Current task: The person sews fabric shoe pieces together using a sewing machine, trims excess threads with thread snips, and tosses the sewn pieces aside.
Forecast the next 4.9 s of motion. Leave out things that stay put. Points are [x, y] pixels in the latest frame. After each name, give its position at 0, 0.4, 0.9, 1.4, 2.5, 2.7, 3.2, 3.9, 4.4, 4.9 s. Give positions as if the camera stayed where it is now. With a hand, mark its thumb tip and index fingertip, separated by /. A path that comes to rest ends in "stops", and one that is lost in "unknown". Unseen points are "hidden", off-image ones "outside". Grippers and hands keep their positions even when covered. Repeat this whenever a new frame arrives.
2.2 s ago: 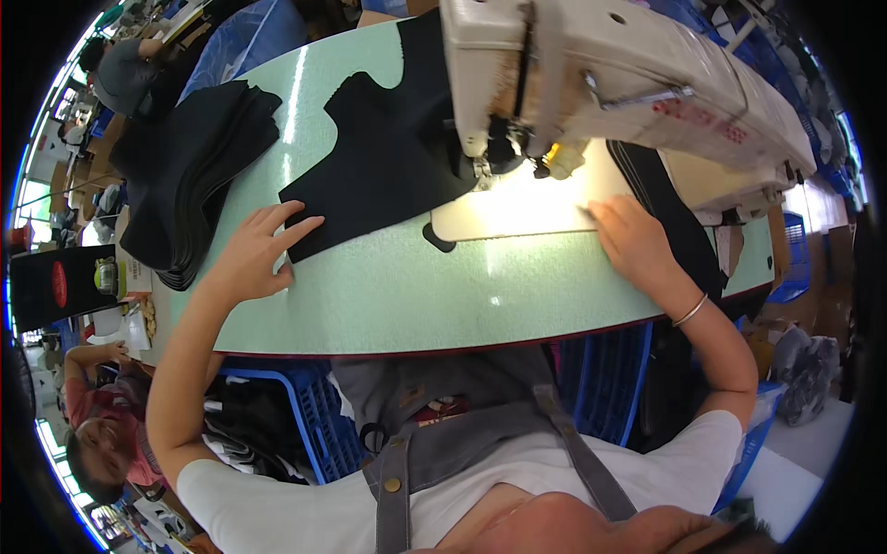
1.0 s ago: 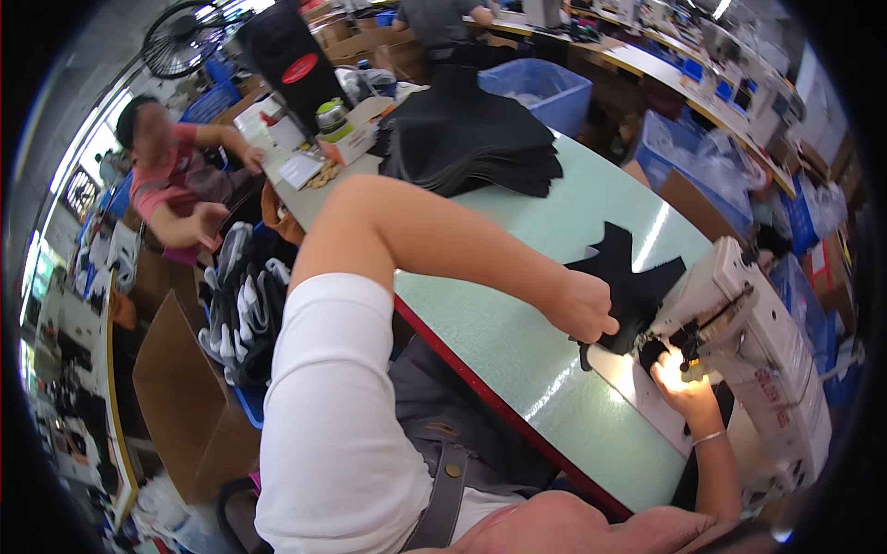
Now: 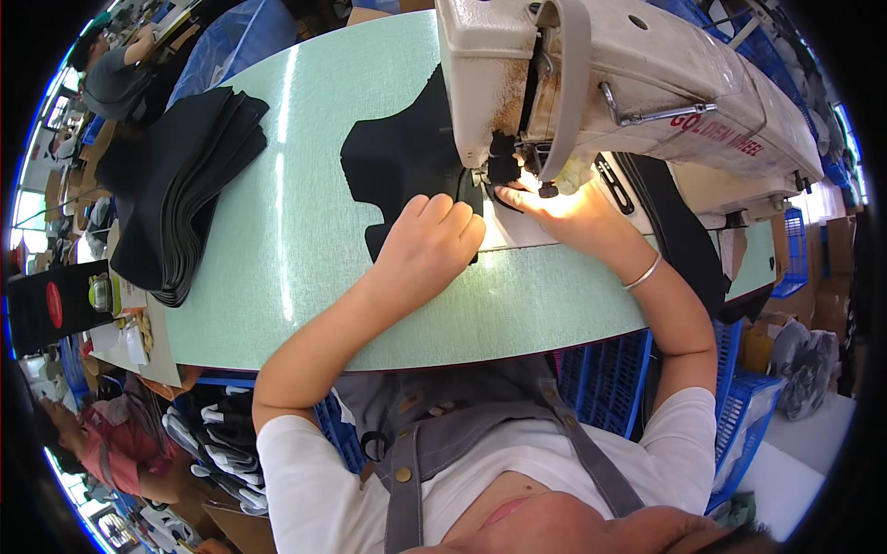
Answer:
black fabric shoe upper: [409, 159] [410, 160] [413, 163] [414, 163] [419, 150] [416, 157] [419, 161] [424, 170] [420, 151] [419, 144]
left hand: [458, 241]/[464, 235] [461, 241]/[462, 236] [461, 242]/[467, 234] [466, 238]/[479, 233] [442, 240]/[446, 232] [447, 236]/[453, 230] [455, 245]/[461, 233] [449, 262]/[478, 233] [449, 234]/[473, 211] [444, 232]/[472, 204]
right hand: [527, 201]/[504, 190] [527, 210]/[530, 195] [524, 206]/[511, 198] [523, 224]/[508, 208] [573, 174]/[570, 166] [557, 176]/[542, 166] [536, 196]/[510, 193] [525, 231]/[514, 215] [510, 225]/[505, 211] [510, 225]/[499, 202]

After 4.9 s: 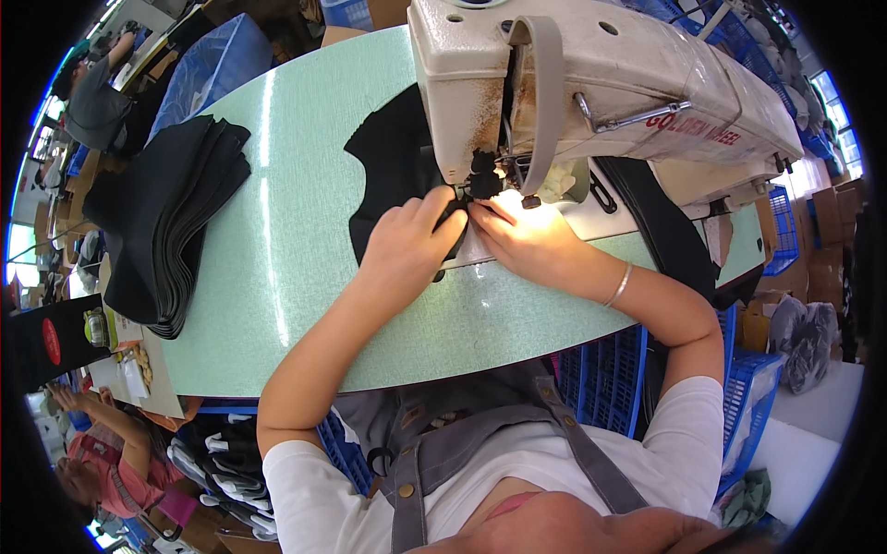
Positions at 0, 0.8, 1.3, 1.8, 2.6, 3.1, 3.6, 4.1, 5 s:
black fabric shoe upper: [399, 163] [407, 169] [414, 175] [417, 173] [418, 170] [412, 164] [416, 174] [415, 173] [403, 145]
narrow black fabric strip: [480, 197] [497, 208] [499, 227] [498, 228] [485, 228] [484, 219] [489, 202] [486, 210] [482, 196]
left hand: [431, 248]/[456, 219] [421, 264]/[445, 236] [421, 264]/[450, 225] [422, 257]/[450, 215] [438, 252]/[456, 221] [438, 257]/[459, 221] [438, 262]/[459, 243] [437, 268]/[460, 244] [436, 225]/[451, 212]
right hand: [495, 236]/[482, 214] [536, 225]/[495, 214] [524, 231]/[501, 216] [523, 232]/[504, 207] [509, 239]/[487, 212] [513, 229]/[490, 204] [509, 235]/[490, 215] [504, 248]/[488, 221] [507, 230]/[493, 207]

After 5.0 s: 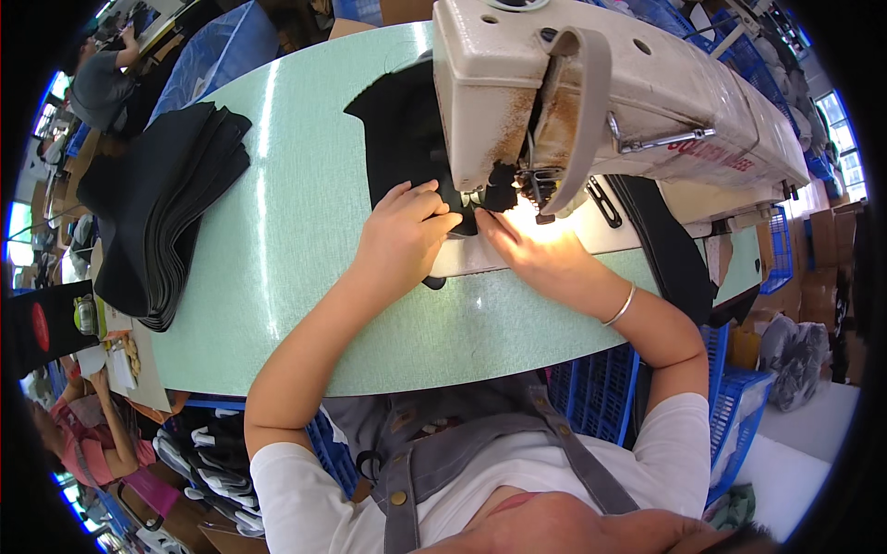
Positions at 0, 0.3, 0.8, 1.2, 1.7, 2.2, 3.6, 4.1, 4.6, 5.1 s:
black fabric shoe upper: [407, 145] [417, 154] [423, 170] [419, 165] [419, 161] [418, 143] [409, 148] [436, 185] [436, 170] [435, 169]
left hand: [437, 230]/[453, 217] [440, 239]/[459, 227] [437, 242]/[454, 231] [437, 236]/[457, 223] [443, 226]/[451, 218] [429, 218]/[436, 211] [401, 234]/[419, 219] [434, 268]/[453, 250] [440, 245]/[460, 230] [444, 248]/[460, 234]
right hand: [509, 239]/[497, 215] [548, 195]/[543, 178] [524, 239]/[511, 225] [509, 245]/[491, 226] [494, 247]/[472, 222] [496, 236]/[484, 225] [533, 211]/[521, 200] [516, 249]/[512, 239] [502, 236]/[485, 215] [516, 239]/[495, 222]

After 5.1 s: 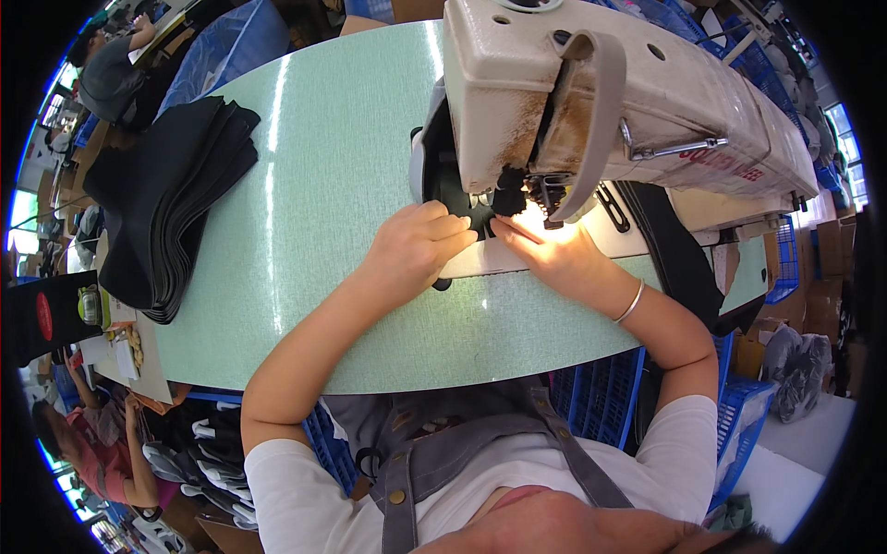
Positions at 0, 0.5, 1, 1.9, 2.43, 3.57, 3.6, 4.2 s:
black fabric shoe upper: [443, 169] [439, 145] [431, 132] [402, 163] stops
black fabric shoe upper: [150, 177] [150, 177] [150, 177] [150, 177] [145, 188] [187, 170] [227, 202] [356, 249]
narrow black fabric strip: hidden hidden hidden [630, 320] [630, 320] [630, 320] [630, 320] [608, 303]
left hand: [451, 249]/[468, 235] [452, 229]/[458, 210] [452, 220]/[461, 192] [207, 172]/[182, 154] [196, 154]/[181, 161] [218, 229]/[192, 227] [297, 251]/[265, 240] [428, 254]/[412, 243]
right hand: [523, 241]/[503, 224] [522, 229]/[496, 206] [517, 222]/[493, 191] [529, 200]/[504, 180] [633, 180]/[635, 152] [636, 181]/[635, 155] [633, 181]/[633, 155] [638, 173]/[637, 152]

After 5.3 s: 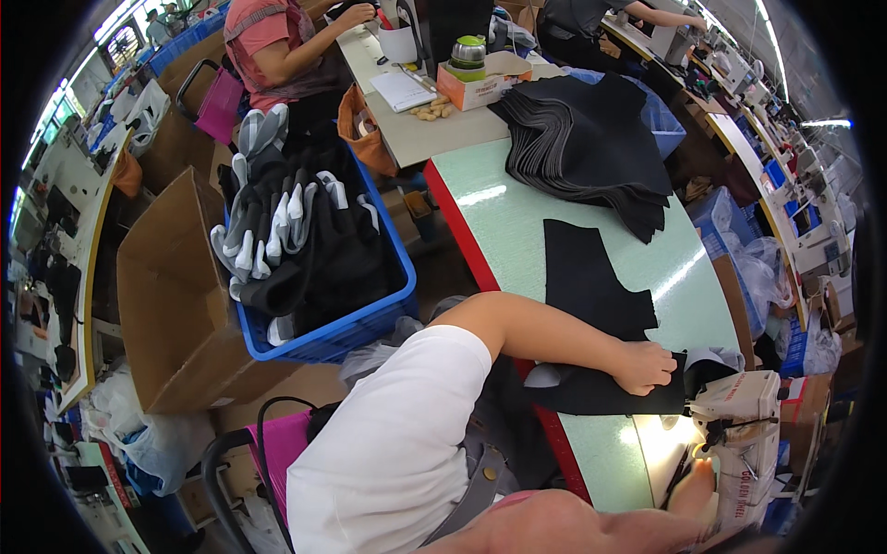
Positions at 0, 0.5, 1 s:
narrow black fabric strip: [697, 460] [690, 477] [689, 485]
right hand: [684, 473]/[692, 455] [662, 484]/[669, 457] [627, 536]/[644, 544]

